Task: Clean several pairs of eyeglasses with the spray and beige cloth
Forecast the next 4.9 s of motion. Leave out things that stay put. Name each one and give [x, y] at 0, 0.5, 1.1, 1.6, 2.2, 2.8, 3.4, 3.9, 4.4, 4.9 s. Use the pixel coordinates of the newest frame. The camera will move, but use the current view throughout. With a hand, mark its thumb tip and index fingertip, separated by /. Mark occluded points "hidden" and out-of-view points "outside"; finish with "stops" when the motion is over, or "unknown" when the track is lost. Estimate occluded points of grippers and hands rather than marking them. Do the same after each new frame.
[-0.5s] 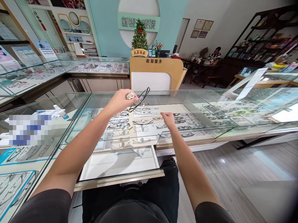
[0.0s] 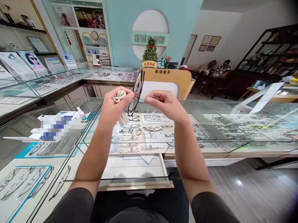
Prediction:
black-framed eyeglasses with tag: [137, 92] [135, 97] [136, 97] [135, 96] [134, 97] [136, 99] [122, 89] [133, 93] [139, 93] [144, 91]
beige cleaning cloth: [120, 97] [117, 101] [120, 103] [118, 101] [118, 100] [122, 103] [111, 96] [121, 100] [110, 102] [98, 130]
left hand: [135, 93]/[133, 98] [136, 98]/[130, 102] [139, 101]/[131, 105] [133, 98]/[130, 102] [131, 97]/[130, 101] [137, 100]/[133, 104] [124, 89]/[121, 95] [134, 97]/[132, 101] [122, 99]/[121, 102] [103, 118]/[98, 117]
right hand: [144, 99]/[147, 105] [134, 104]/[139, 106] [138, 101]/[142, 107] [147, 95]/[149, 102] [162, 91]/[164, 91] [141, 100]/[157, 76] [149, 106]/[148, 89] [128, 108]/[128, 100] [135, 104]/[132, 100] [141, 101]/[138, 99]

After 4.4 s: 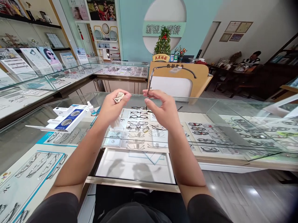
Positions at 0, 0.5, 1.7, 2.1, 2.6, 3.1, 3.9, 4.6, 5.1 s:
black-framed eyeglasses with tag: [150, 89] [157, 86] [171, 84] [155, 91] [142, 96] [145, 95] [152, 91] stops
beige cleaning cloth: [119, 98] [106, 125] [106, 122] stops
small white spray bottle: [91, 108] [91, 108] [97, 89] [130, 91] [132, 94] [130, 92] [137, 101] [138, 104] [131, 99]
left hand: [131, 95]/[129, 98] [111, 113]/[106, 111] [102, 83]/[106, 90] [119, 73]/[128, 100] [133, 86]/[135, 100] [132, 84]/[135, 99] [141, 93]/[137, 105] [145, 102]/[136, 111] [133, 88]/[134, 102]
right hand: [145, 100]/[142, 97] [152, 98]/[149, 96] [165, 91]/[164, 98] [151, 95]/[150, 102] [140, 101]/[140, 108] [144, 97]/[140, 104] [150, 93]/[148, 100] stops

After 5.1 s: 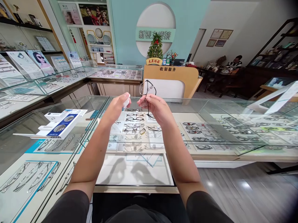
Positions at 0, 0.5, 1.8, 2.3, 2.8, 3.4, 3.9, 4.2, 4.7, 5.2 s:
black-framed eyeglasses with tag: [147, 95] [147, 95] [147, 95] [148, 94] [150, 93] [152, 92] [154, 91] [156, 90] [165, 89] [158, 91]
beige cleaning cloth: [102, 125] [102, 125] [102, 125] [109, 130] [136, 137] [150, 147] [143, 159] [151, 166] [142, 103] [140, 108]
small white spray bottle: [126, 103] hidden [86, 115] stops
right hand: [144, 96]/[143, 102] [145, 93]/[144, 100] [146, 92]/[146, 99] [147, 93]/[145, 100] [148, 92]/[146, 99] [149, 91]/[147, 98] [153, 90]/[150, 98] [155, 89]/[151, 97] [163, 88]/[159, 96] [155, 91]/[150, 99]

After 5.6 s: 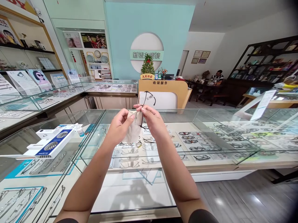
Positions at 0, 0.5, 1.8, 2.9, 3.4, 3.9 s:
black-framed eyeglasses with tag: [144, 105] [141, 105] [139, 106] [137, 109] [131, 112] [132, 112]
beige cleaning cloth: [134, 127] [135, 126] [136, 125] [127, 119] [127, 116] [128, 116]
left hand: [137, 114]/[129, 120] [142, 116]/[135, 116] [142, 115]/[140, 118] [122, 105]/[128, 111] [132, 112]/[134, 106] [135, 114]/[134, 107]
right hand: [141, 107]/[138, 112] [140, 107]/[137, 112] [139, 107]/[137, 111] [139, 111]/[141, 116] [133, 116]/[135, 120] [132, 117]/[134, 120]

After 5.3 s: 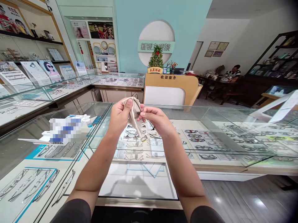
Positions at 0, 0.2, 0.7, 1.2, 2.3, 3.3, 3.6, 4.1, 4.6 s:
black-framed eyeglasses with tag: [138, 107] [141, 105] [141, 106] [148, 111] [138, 98] [140, 96] [139, 96] stops
beige cleaning cloth: [134, 111] [137, 109] [132, 112] [132, 111] [112, 109] [113, 109] stops
left hand: [136, 99]/[138, 103] [147, 108]/[143, 101] [132, 97]/[134, 99] [151, 120]/[142, 97] [133, 103]/[114, 88] [132, 102]/[118, 88] stops
right hand: [140, 113]/[143, 118] [143, 111]/[146, 116] [145, 107]/[147, 114] [155, 110]/[158, 118] [154, 108]/[160, 94] [155, 101]/[159, 92] [154, 101]/[159, 93] [154, 101]/[158, 92] [153, 102]/[155, 93]

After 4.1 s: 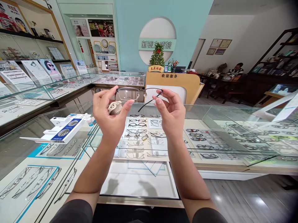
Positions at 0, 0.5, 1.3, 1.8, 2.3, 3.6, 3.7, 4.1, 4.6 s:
left hand: [134, 100]/[118, 87] [134, 100]/[118, 87] [134, 100]/[119, 85] [132, 98]/[123, 89] [134, 98]/[124, 91] [138, 101]/[122, 91] [138, 101]/[122, 90] [136, 100]/[122, 88] [136, 99]/[121, 87]

